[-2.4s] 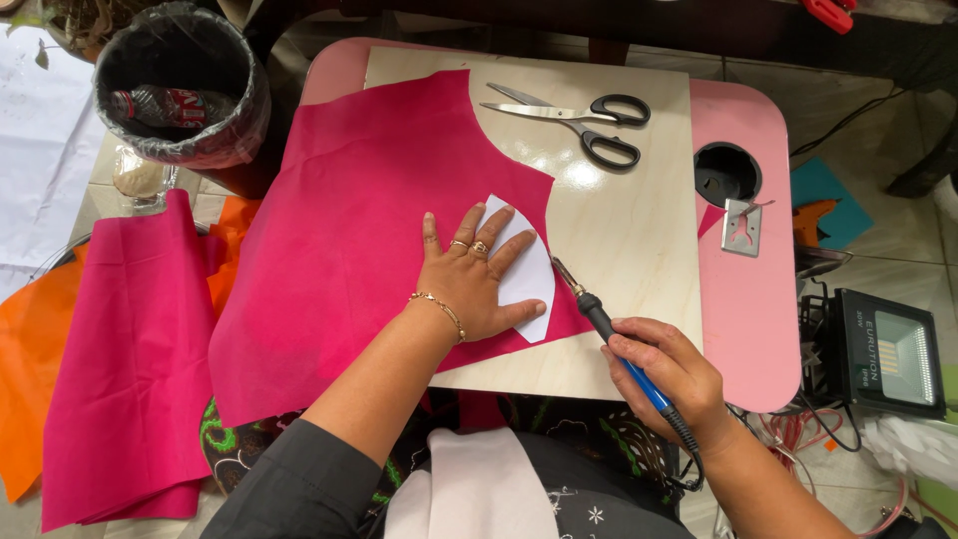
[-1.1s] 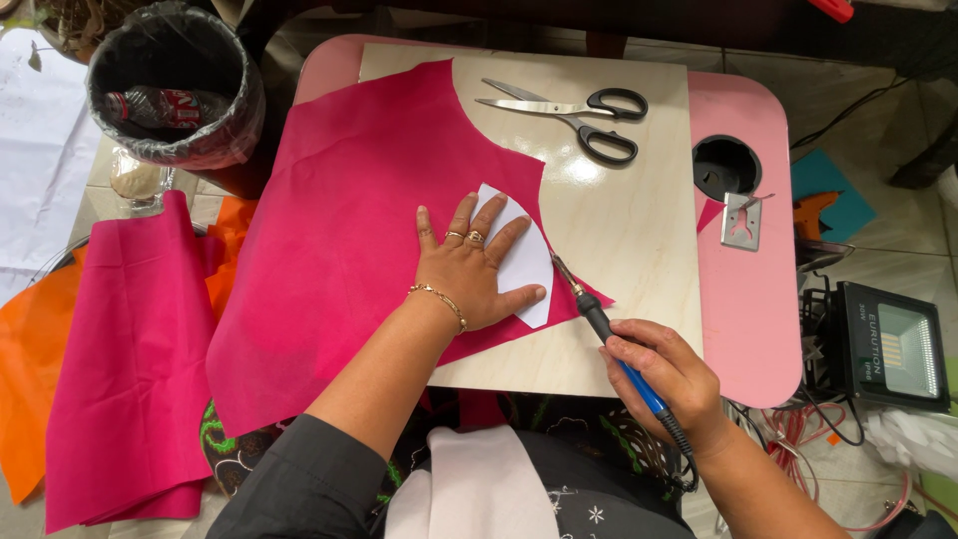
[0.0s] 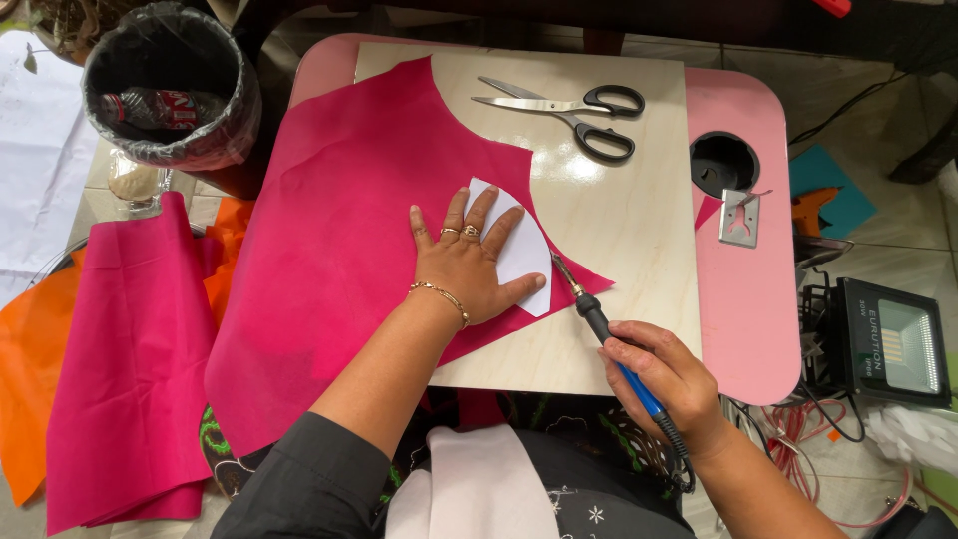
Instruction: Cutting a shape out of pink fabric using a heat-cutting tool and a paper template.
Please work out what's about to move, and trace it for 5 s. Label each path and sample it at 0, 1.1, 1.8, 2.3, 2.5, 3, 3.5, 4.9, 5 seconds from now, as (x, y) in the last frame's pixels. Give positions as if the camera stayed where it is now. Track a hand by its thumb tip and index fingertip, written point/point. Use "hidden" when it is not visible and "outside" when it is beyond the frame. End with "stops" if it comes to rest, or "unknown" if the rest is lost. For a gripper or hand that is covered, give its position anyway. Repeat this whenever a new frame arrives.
white petal-shaped paper template: (507, 247) (506, 240) (505, 236) (504, 233) (503, 232) (501, 229) (501, 227) (499, 218) (499, 218)
left hand: (541, 279)/(516, 211) (544, 265)/(512, 201) (545, 259)/(509, 197) (545, 254)/(505, 192) unknown

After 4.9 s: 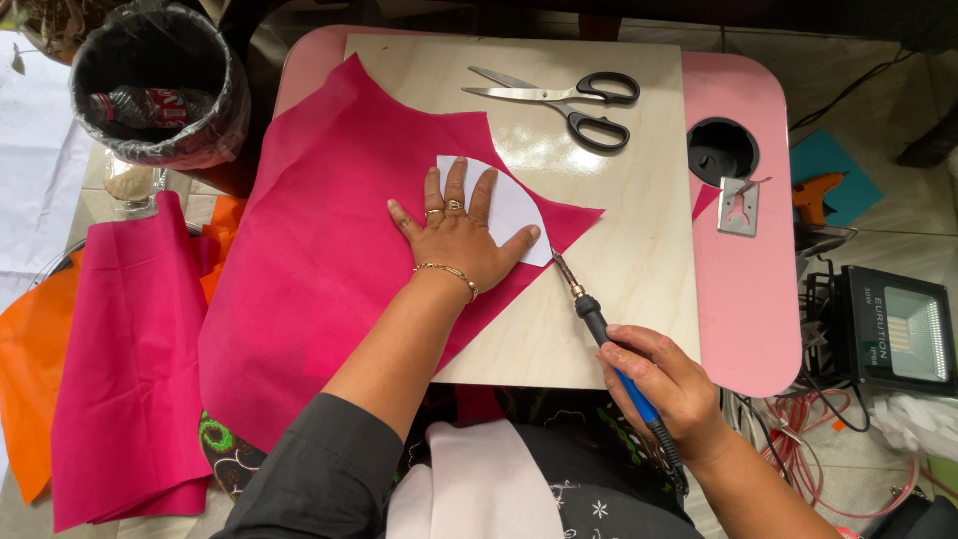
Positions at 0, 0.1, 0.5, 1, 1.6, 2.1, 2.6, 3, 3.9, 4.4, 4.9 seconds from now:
blue and black soldering iron: (612, 352) (613, 352) (613, 353) (612, 352) (614, 353) (750, 281) (773, 254) (848, 252) (618, 384) (501, 361) (469, 336)
white petal-shaped paper template: (491, 211) (491, 211) (490, 207) (487, 201) (486, 196) (486, 196) (490, 213) (500, 242) (506, 248) stops
left hand: (535, 226)/(487, 171) (535, 226)/(487, 170) (535, 222)/(486, 165) (534, 216)/(484, 160) (531, 210)/(483, 154) (530, 211)/(483, 156) (531, 232)/(488, 172) (535, 268)/(502, 200) (470, 243)/(493, 213) (463, 217)/(491, 200) (457, 197)/(487, 210)
right hand: (603, 359)/(607, 347) (604, 360)/(608, 346) (605, 360)/(609, 348) (606, 360)/(607, 348) (606, 361)/(609, 349) (748, 287)/(748, 271) (791, 258)/(764, 249) (832, 243)/(845, 246) (605, 390)/(610, 375) (495, 357)/(492, 348) (467, 330)/(461, 320)

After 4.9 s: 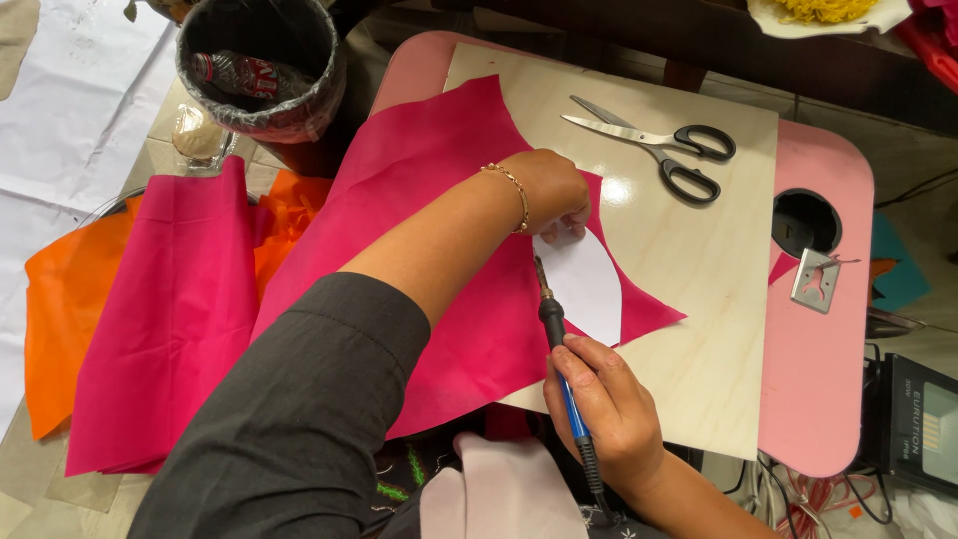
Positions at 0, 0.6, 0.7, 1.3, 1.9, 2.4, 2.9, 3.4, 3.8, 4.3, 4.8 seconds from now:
blue and black soldering iron: (563, 367) (548, 357) (546, 357) (545, 355) (545, 356) (547, 365) (552, 371) (563, 382) (574, 390) (589, 398) (602, 406)
left hand: (540, 219)/(566, 237) (546, 222)/(565, 239) (545, 221)/(563, 239) (549, 223)/(565, 240) (549, 222)/(562, 241) (550, 225)/(560, 243) (544, 255)/(565, 234) (544, 254)/(550, 237) (544, 255)/(550, 237) (541, 253)/(553, 240) (547, 262)/(555, 241)
right hand: (559, 360)/(559, 350) (541, 349)/(542, 340) (541, 347)/(541, 340) (539, 345)/(539, 339) (538, 345)/(539, 339) (540, 353)/(542, 347) (549, 359)/(550, 353) (555, 373)/(559, 362) (563, 377)/(567, 369) (574, 383)/(580, 378) (587, 391)/(592, 383)

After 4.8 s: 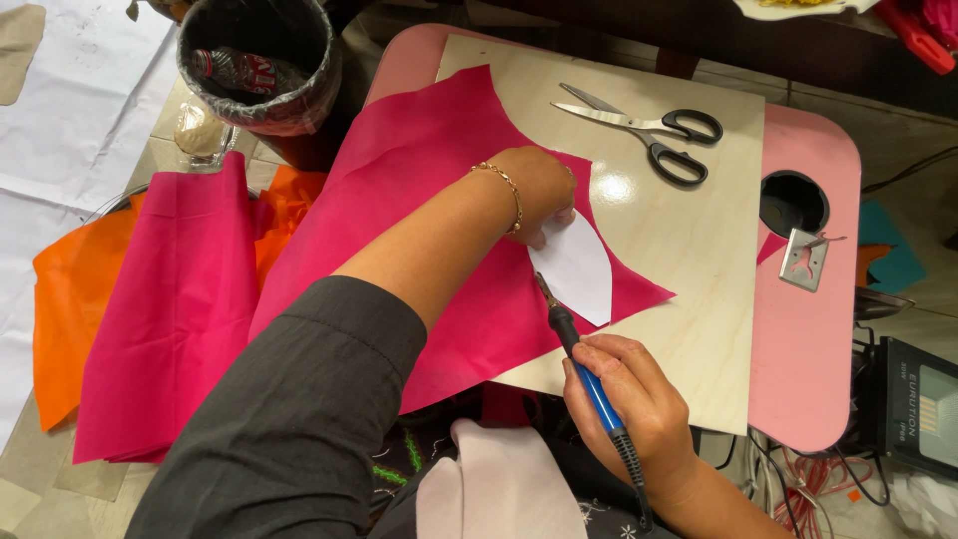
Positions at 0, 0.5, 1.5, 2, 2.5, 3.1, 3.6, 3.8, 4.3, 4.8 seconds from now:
blue and black soldering iron: (585, 371) (597, 377) (614, 382) (624, 386) (631, 391) (639, 396) (645, 398) (647, 400) (657, 403) (666, 407)
left hand: (537, 245)/(546, 225) (539, 253)/(550, 226) (539, 255)/(552, 229) (549, 266)/(549, 229) (547, 266)/(559, 224) (555, 277)/(566, 222) (554, 276)/(568, 221) (558, 280)/(570, 220) (560, 283)/(572, 220) (566, 295)/(574, 222)
right hand: (571, 358)/(575, 349) (581, 367)/(585, 358) (598, 376)/(605, 366) (608, 380)/(614, 367) (615, 386)/(622, 373) (621, 391)/(628, 379) (628, 396)/(634, 383) (629, 398)/(637, 384) (637, 404)/(647, 389) (644, 406)/(653, 392)

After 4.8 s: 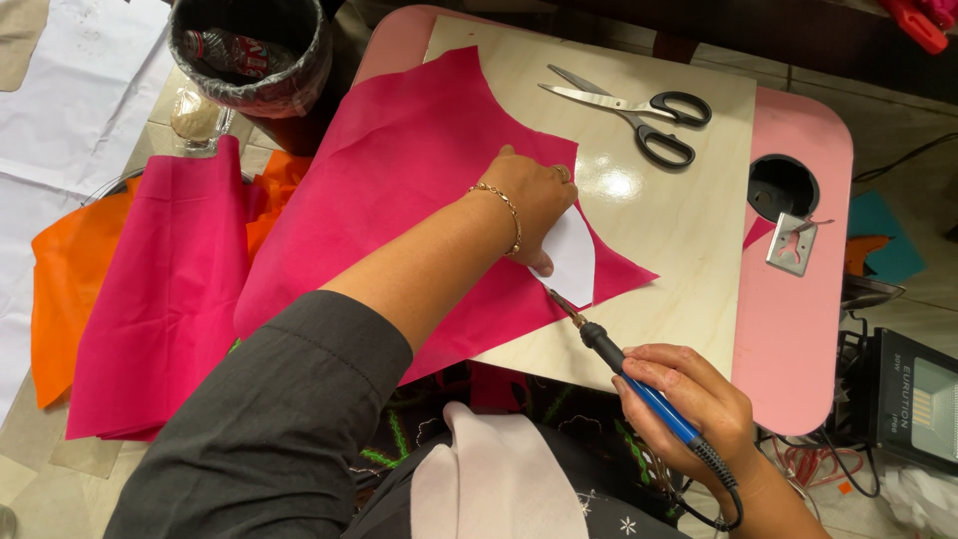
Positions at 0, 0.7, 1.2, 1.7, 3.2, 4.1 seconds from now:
blue and black soldering iron: (636, 382) (647, 389) (656, 395) (663, 400) (679, 412) (690, 420)
left hand: (547, 276)/(558, 203) (557, 283)/(562, 200) (558, 285)/(562, 199) (571, 291)/(565, 198) (579, 296)/(570, 194) (580, 297)/(572, 195)
right hand: (615, 382)/(623, 367) (626, 388)/(634, 375) (633, 395)/(641, 380) (639, 399)/(647, 383) (651, 409)/(663, 393) (662, 414)/(672, 399)

